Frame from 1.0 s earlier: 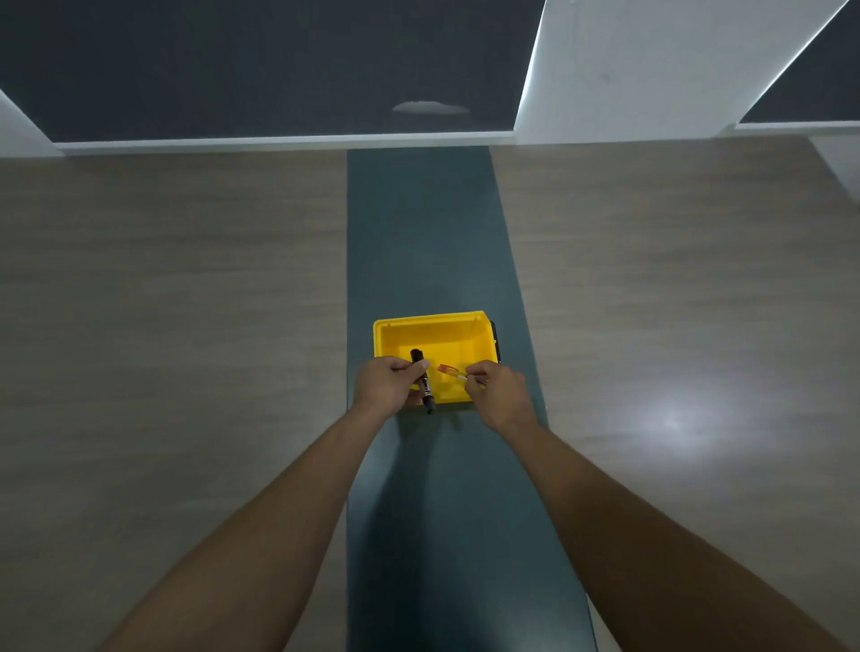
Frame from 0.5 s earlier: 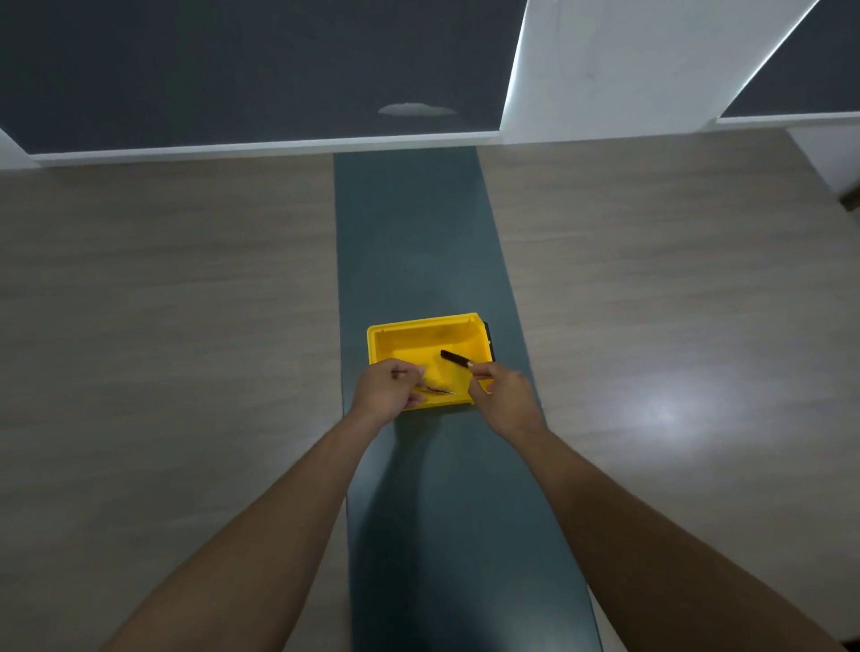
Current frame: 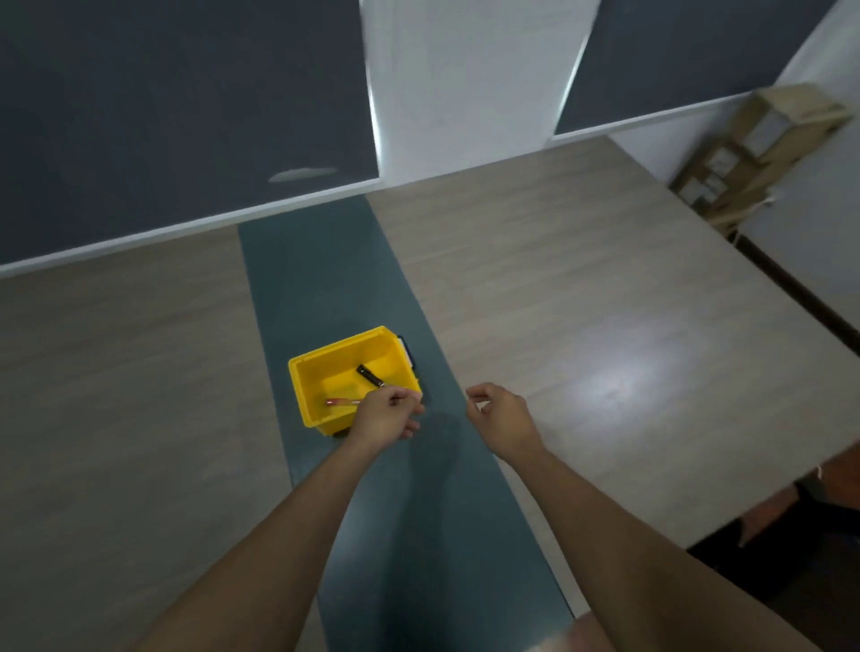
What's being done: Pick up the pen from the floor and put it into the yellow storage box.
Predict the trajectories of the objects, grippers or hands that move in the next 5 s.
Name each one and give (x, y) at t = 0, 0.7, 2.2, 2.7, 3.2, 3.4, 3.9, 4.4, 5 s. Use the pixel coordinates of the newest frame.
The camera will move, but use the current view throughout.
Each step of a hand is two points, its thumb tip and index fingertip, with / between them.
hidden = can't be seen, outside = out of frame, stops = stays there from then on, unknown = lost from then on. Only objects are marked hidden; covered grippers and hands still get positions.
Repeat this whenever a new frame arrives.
left hand: (415, 393)/(418, 400) outside outside outside outside outside outside outside outside
right hand: (470, 407)/(470, 398) outside unknown

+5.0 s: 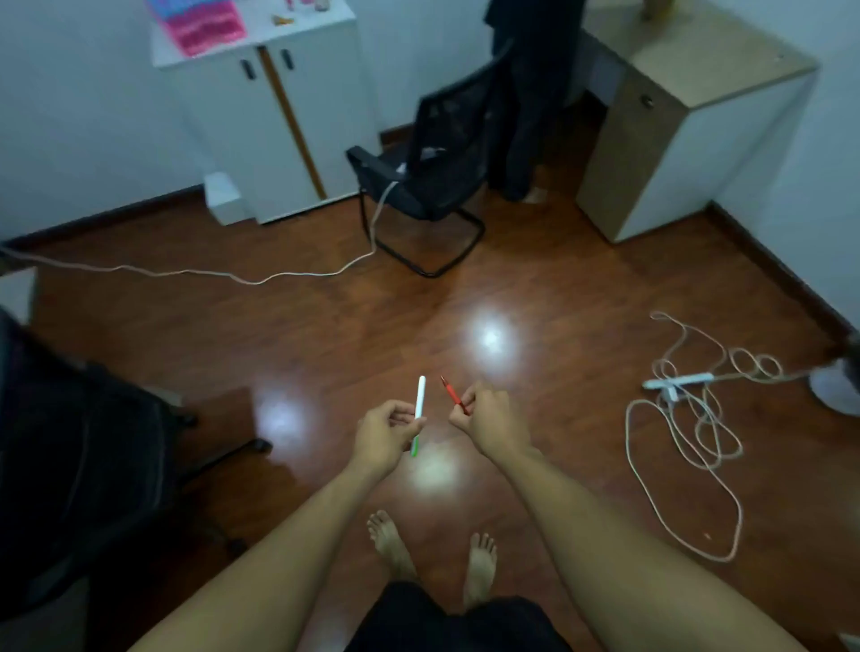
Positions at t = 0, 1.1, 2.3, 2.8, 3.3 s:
white pen with green end: (418, 413) outside outside outside outside
red pen: (454, 395) outside outside outside outside
left hand: (420, 426)/(413, 419) outside outside outside outside
right hand: (456, 413)/(465, 408) outside outside outside outside

